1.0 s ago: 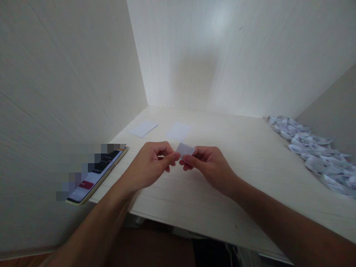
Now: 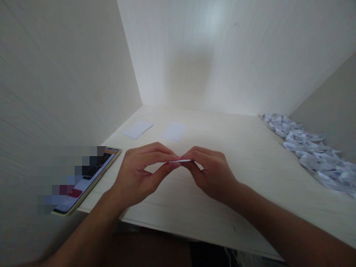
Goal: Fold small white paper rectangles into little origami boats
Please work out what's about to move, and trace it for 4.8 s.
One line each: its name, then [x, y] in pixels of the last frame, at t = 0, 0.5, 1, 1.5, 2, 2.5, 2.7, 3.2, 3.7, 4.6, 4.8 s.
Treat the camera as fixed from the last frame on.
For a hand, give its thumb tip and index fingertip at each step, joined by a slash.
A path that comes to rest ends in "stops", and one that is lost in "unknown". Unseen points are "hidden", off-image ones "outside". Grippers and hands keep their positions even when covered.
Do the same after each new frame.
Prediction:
small folded white paper: [181, 161] [184, 162] [177, 159] [177, 164] [174, 151] [175, 154] [178, 152] [175, 154] [169, 158] [177, 155] [177, 156]
left hand: [179, 164]/[182, 162] [177, 164]/[182, 164] [175, 162]/[178, 162] [177, 165]/[180, 167] [179, 159]/[173, 166] [178, 160]/[174, 167] [178, 155]/[174, 143] [175, 153]/[172, 141] [169, 155]/[171, 141] [174, 163]/[179, 155] [175, 163]/[181, 157]
right hand: [181, 160]/[179, 163] [181, 161]/[178, 164] [177, 163]/[177, 167] [177, 168]/[179, 174] [178, 158]/[181, 164] [179, 159]/[184, 168] [184, 156]/[185, 162] [184, 163]/[180, 164] [174, 169]/[172, 159] [186, 167]/[181, 155] [187, 164]/[182, 154]

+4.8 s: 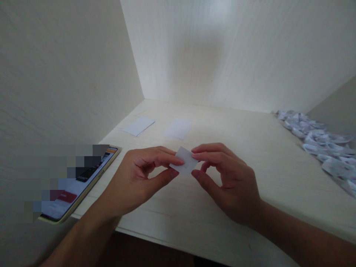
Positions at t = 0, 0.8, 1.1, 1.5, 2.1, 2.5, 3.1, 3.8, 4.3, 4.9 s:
small folded white paper: [184, 161] [188, 161] [188, 162] [189, 161] [189, 159] [191, 159] [190, 159] [187, 163] [188, 166] [191, 164]
left hand: [181, 169]/[189, 163] [182, 167]/[182, 159] [183, 169]/[183, 167] [184, 168]/[187, 165] [180, 161]/[183, 161] [180, 161]/[184, 162] [182, 161]/[182, 159] [190, 164]/[185, 155] [192, 165]/[185, 161] [187, 165]/[194, 162]
right hand: [195, 171]/[190, 160] [193, 170]/[195, 168] [192, 170]/[191, 169] [192, 166]/[194, 169] [200, 159]/[200, 164] [201, 158]/[203, 165] [199, 157]/[200, 163] [195, 163]/[190, 156] [190, 167]/[190, 159] [192, 165]/[192, 156]

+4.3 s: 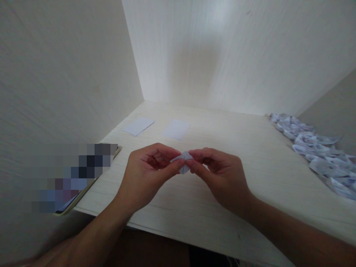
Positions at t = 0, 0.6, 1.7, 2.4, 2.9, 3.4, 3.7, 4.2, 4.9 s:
left hand: [187, 161]/[181, 157] [183, 161]/[189, 158] [186, 162]/[178, 153] [179, 157]/[171, 158] [177, 153]/[170, 154] [186, 166]/[182, 152] [187, 167]/[188, 155] [187, 165]/[189, 156] [187, 158]/[187, 154]
right hand: [186, 163]/[186, 156] [187, 161]/[187, 153] [183, 163]/[184, 157] [187, 159]/[198, 158] [195, 161]/[197, 151] [191, 162]/[196, 160] [189, 165]/[190, 158] [190, 160]/[188, 156] [188, 163]/[188, 158]

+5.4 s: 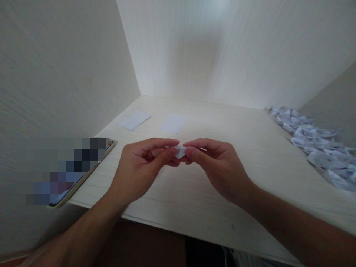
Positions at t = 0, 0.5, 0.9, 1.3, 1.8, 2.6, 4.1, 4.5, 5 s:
small folded white paper: [180, 151] [178, 153] [176, 151] [180, 157] [180, 158] [180, 156] [189, 135] [192, 136] [189, 141]
left hand: [180, 147]/[180, 143] [179, 147]/[181, 147] [183, 153]/[181, 151] [182, 154]/[181, 159] [181, 154]/[182, 158] [180, 156]/[181, 146] [186, 129]/[182, 124] [188, 129]/[187, 123] [186, 140]/[187, 131]
right hand: [183, 151]/[183, 149] [180, 154]/[181, 150] [179, 155]/[180, 155] [183, 154]/[181, 158] [183, 154]/[181, 161] [185, 150]/[189, 158] [195, 138]/[192, 141] [199, 136]/[195, 138] [198, 142]/[195, 141]

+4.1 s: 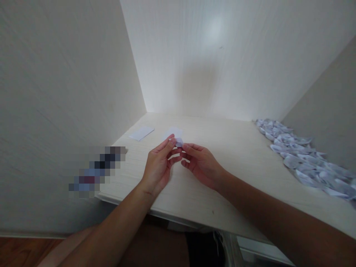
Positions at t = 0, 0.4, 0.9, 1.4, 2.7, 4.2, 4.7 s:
small folded white paper: [179, 142] [180, 143] [178, 146] [174, 153] [173, 159] [174, 158] [176, 157]
left hand: [177, 139]/[175, 135] [177, 138]/[178, 134] [176, 145]/[178, 140] [174, 153]/[175, 145] [173, 163]/[176, 151] [178, 159]/[179, 154] [180, 157]/[179, 152]
right hand: [182, 144]/[181, 146] [184, 143]/[182, 144] [182, 146]/[183, 146] [177, 154]/[178, 155] [174, 161]/[177, 159] [173, 160]/[176, 160] [174, 156]/[178, 158]

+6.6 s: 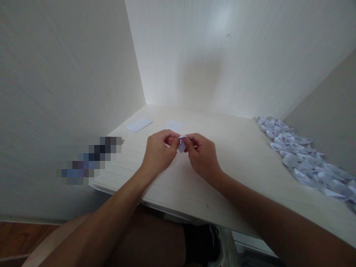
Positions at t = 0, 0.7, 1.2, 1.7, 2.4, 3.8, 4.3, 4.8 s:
small folded white paper: [182, 144] [183, 141] [187, 138] [185, 141] [186, 136] [187, 135] [181, 140] [181, 141]
left hand: [181, 138]/[181, 139] [183, 135]/[183, 137] [183, 137]/[186, 139] [185, 137]/[185, 141] [185, 135]/[188, 136] [191, 142]/[188, 130] [186, 143]/[186, 134] [184, 143]/[185, 139]
right hand: [184, 137]/[180, 140] [185, 137]/[181, 139] [186, 137]/[182, 138] [186, 136]/[183, 143] [187, 137]/[182, 141] [189, 135]/[183, 130] [185, 141]/[180, 137] [182, 142]/[180, 143]

